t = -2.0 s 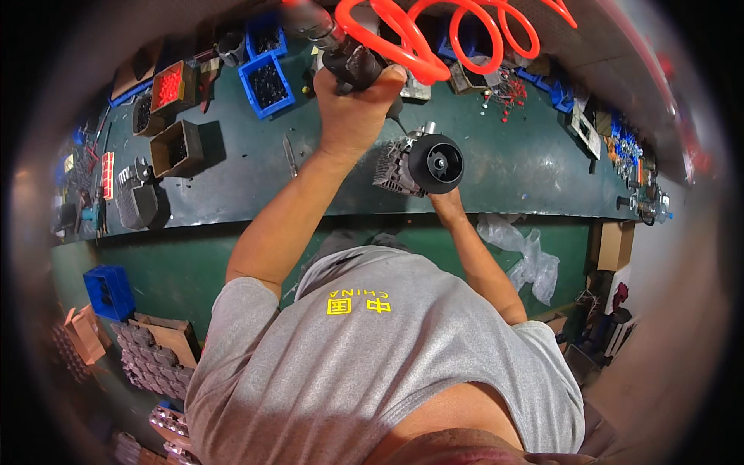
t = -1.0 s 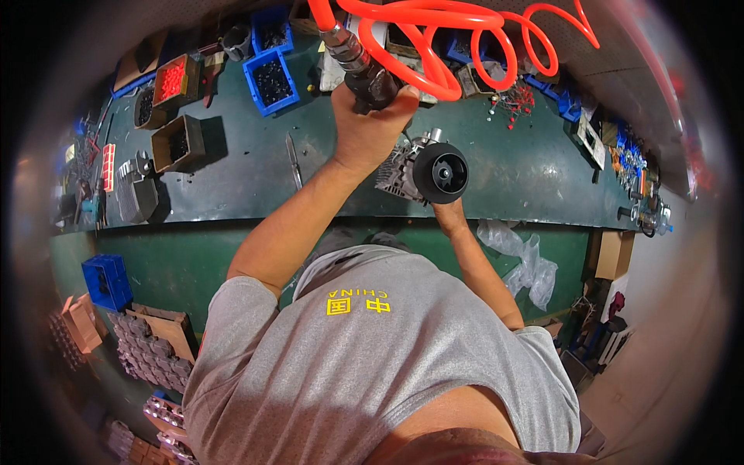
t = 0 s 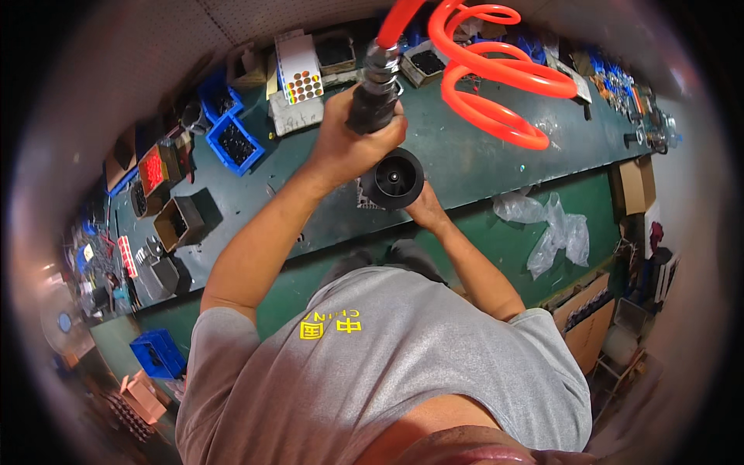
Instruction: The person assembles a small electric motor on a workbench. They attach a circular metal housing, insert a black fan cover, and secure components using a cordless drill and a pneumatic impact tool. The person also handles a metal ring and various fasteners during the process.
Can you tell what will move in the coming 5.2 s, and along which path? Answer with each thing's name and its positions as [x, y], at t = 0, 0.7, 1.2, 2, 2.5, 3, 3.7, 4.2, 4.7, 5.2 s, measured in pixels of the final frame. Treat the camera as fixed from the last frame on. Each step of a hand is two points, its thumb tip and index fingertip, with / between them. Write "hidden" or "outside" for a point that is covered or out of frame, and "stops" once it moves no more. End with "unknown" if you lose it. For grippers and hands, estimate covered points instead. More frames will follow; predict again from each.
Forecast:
pneumatic screwdriver with orange coiled hose: [372, 105] [313, 117] [294, 125] [350, 248] [390, 243] [401, 229] [391, 243] [387, 256] [365, 253] [366, 261]
left hand: [405, 124]/[398, 114] [350, 114]/[353, 102] [317, 104]/[310, 90] [350, 228]/[349, 227] [398, 230]/[396, 231] [399, 211]/[392, 213] [396, 235]/[392, 227] [386, 249]/[391, 240] [377, 242]/[372, 242] [359, 261]/[375, 253]
right hand: [388, 195]/[395, 162] [375, 205]/[401, 162] [374, 204]/[400, 163] [372, 272]/[376, 267] [414, 265]/[422, 263] [420, 248]/[423, 229] [417, 258]/[409, 235] [382, 231]/[376, 239] [354, 239]/[357, 239] [364, 217]/[353, 226]

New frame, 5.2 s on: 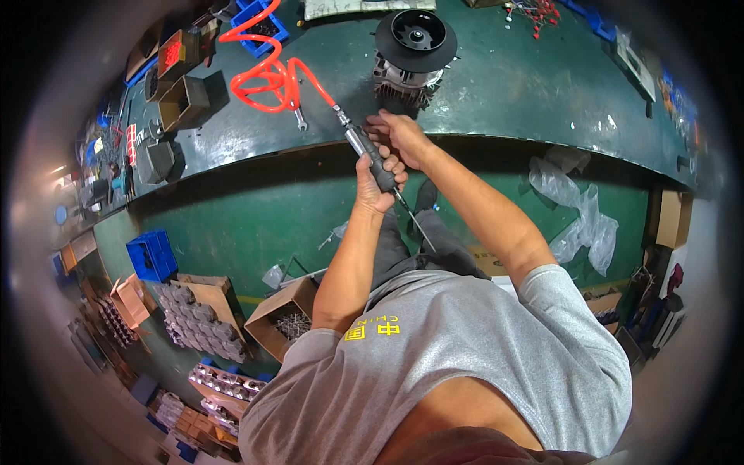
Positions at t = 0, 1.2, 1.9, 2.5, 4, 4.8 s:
pneumatic screwdriver with orange coiled hose: [371, 157] [372, 147] [383, 126] [392, 122] [345, 109] [364, 89]
finned metal motor assembly with black fan: [412, 58] [412, 58] [412, 58] [412, 58] [411, 60] [450, 80]
left hand: [362, 153]/[385, 153] [382, 140]/[384, 139] [398, 115]/[394, 121] [403, 107]/[397, 110] [364, 102]/[361, 111] [387, 93]/[380, 98]
right hand: [381, 110]/[367, 121] [381, 115]/[370, 135] [418, 115]/[408, 124] [452, 133]/[445, 135] [398, 75]/[452, 43] [463, 81]/[488, 52]

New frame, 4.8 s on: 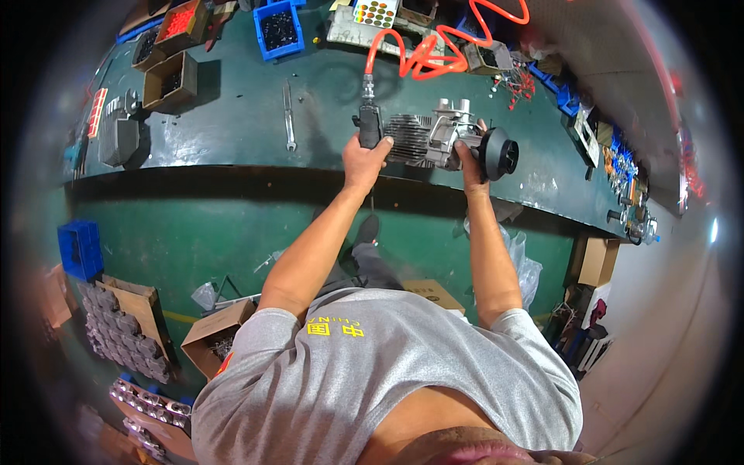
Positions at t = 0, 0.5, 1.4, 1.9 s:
finned metal motor assembly with black fan: [449, 142] [453, 144] [444, 175] [434, 185]
left hand: [391, 138]/[380, 141] [382, 136]/[372, 142] [381, 139]/[379, 139] [386, 163]/[383, 158]
right hand: [455, 143]/[479, 122] [482, 142]/[485, 143] [481, 169]/[464, 148] [488, 157]/[459, 139]

